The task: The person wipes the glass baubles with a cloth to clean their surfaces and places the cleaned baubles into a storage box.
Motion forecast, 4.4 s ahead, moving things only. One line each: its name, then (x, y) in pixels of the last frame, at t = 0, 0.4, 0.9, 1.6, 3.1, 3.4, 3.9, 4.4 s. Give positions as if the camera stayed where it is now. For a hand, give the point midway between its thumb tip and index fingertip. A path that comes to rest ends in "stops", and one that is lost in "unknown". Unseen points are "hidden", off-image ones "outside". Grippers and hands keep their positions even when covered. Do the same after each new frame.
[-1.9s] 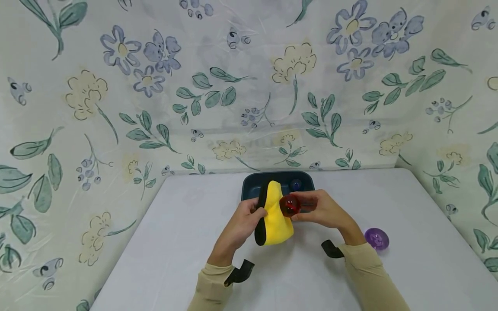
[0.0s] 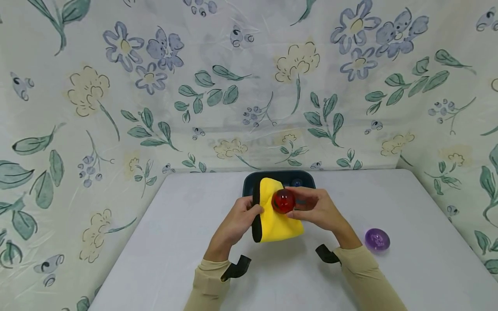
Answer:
yellow cloth with black trim: (273, 216) (274, 216) (273, 215) (269, 209) (273, 215) (272, 215) (272, 213) (267, 206)
right hand: (273, 201) (275, 197) (276, 199) (275, 205) (273, 198) (274, 201) (274, 204) (271, 211)

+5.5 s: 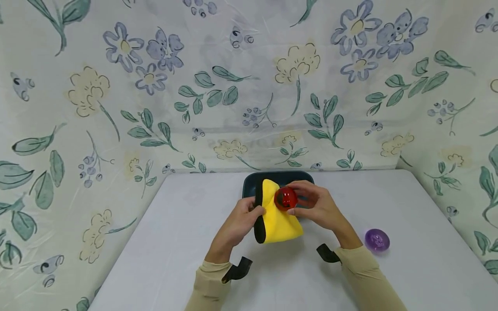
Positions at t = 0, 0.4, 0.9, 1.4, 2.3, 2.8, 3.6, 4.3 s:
yellow cloth with black trim: (275, 217) (274, 216) (273, 215) (269, 210) (265, 207) (274, 215) (271, 214) (267, 210)
red glass bauble: (286, 199) (288, 201) (288, 203) (288, 207) (281, 212) (285, 200) (289, 204) (288, 211)
right hand: (275, 198) (274, 200) (275, 203) (275, 207) (270, 210) (274, 199) (275, 204) (274, 211)

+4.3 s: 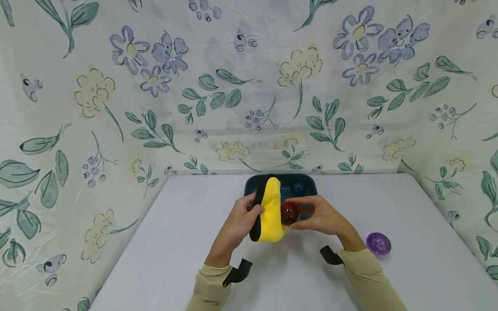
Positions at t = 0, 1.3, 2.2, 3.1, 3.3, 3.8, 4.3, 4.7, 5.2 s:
yellow cloth with black trim: (269, 212) (272, 217) (277, 224) (277, 249) stops
red glass bauble: (289, 213) (283, 206) (288, 197) (293, 191) (292, 187) (284, 177) (281, 177) (277, 181) (272, 187)
left hand: (253, 200) (254, 206) (257, 210) (250, 237) (247, 241) stops
right hand: (275, 213) (273, 206) (279, 197) (284, 191) (284, 186) (276, 176) (272, 176) (265, 181) (262, 187)

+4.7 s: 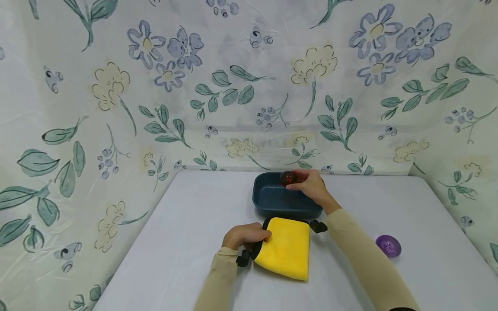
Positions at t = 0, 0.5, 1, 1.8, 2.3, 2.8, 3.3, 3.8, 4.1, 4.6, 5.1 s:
yellow cloth with black trim: (283, 249) (283, 249) (283, 249) (283, 248) (283, 248) (282, 249) (283, 248) (283, 247) (286, 246) (286, 243) (282, 226)
red glass bauble: (289, 180) (282, 186) (281, 189) (281, 194) stops
purple glass bauble: (388, 246) (388, 246) (388, 246) (388, 246) (388, 246) (388, 246) (388, 246) (385, 247) (384, 247) (375, 243) (352, 227)
left hand: (255, 238) (255, 239) (254, 239) (253, 239) (254, 238) (253, 239) (254, 239) (254, 239) (260, 236) (266, 228) (261, 214)
right hand: (275, 179) (271, 185) (271, 188) (283, 178) (338, 191) (370, 223) (372, 242) (370, 245) (368, 245) (359, 241) (338, 222)

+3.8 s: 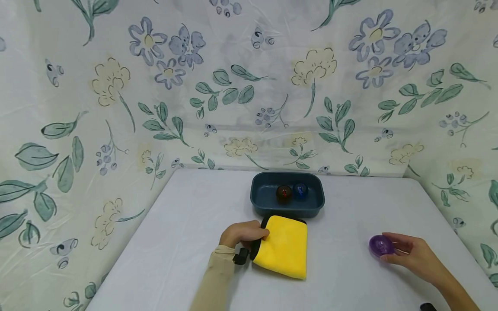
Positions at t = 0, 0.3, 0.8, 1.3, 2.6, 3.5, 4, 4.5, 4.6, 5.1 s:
yellow cloth with black trim: (281, 246) (284, 245) (284, 242) (281, 225) (275, 204) (280, 212) (281, 212) (278, 206) (276, 204) (276, 202)
purple glass bauble: (381, 246) (380, 246) (371, 242) (349, 226) (290, 198) (292, 197) (295, 192) (295, 198) (295, 199) (295, 203)
left hand: (252, 238) (258, 235) (264, 227) (260, 213) (260, 193) (264, 201) (264, 201) (263, 199) (261, 198) (260, 195)
right hand: (366, 244) (364, 245) (355, 240) (336, 222) (279, 196) (278, 196) (282, 191) (281, 197) (280, 199) (281, 204)

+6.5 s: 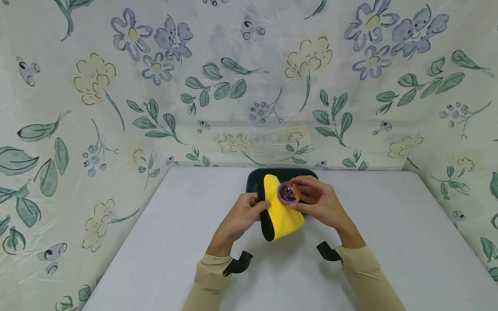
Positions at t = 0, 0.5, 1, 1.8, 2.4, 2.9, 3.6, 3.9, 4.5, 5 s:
yellow cloth with black trim: (277, 211) (277, 211) (275, 207) (272, 204) (270, 203) (270, 206) (276, 211) stops
purple glass bauble: (289, 193) (292, 195) (292, 198) (292, 204) (287, 208) (285, 205) (288, 195) (289, 194) (292, 196) (293, 200)
right hand: (278, 193) (279, 195) (278, 198) (279, 203) (276, 207) (275, 205) (278, 195) (278, 194) (279, 197) (280, 200)

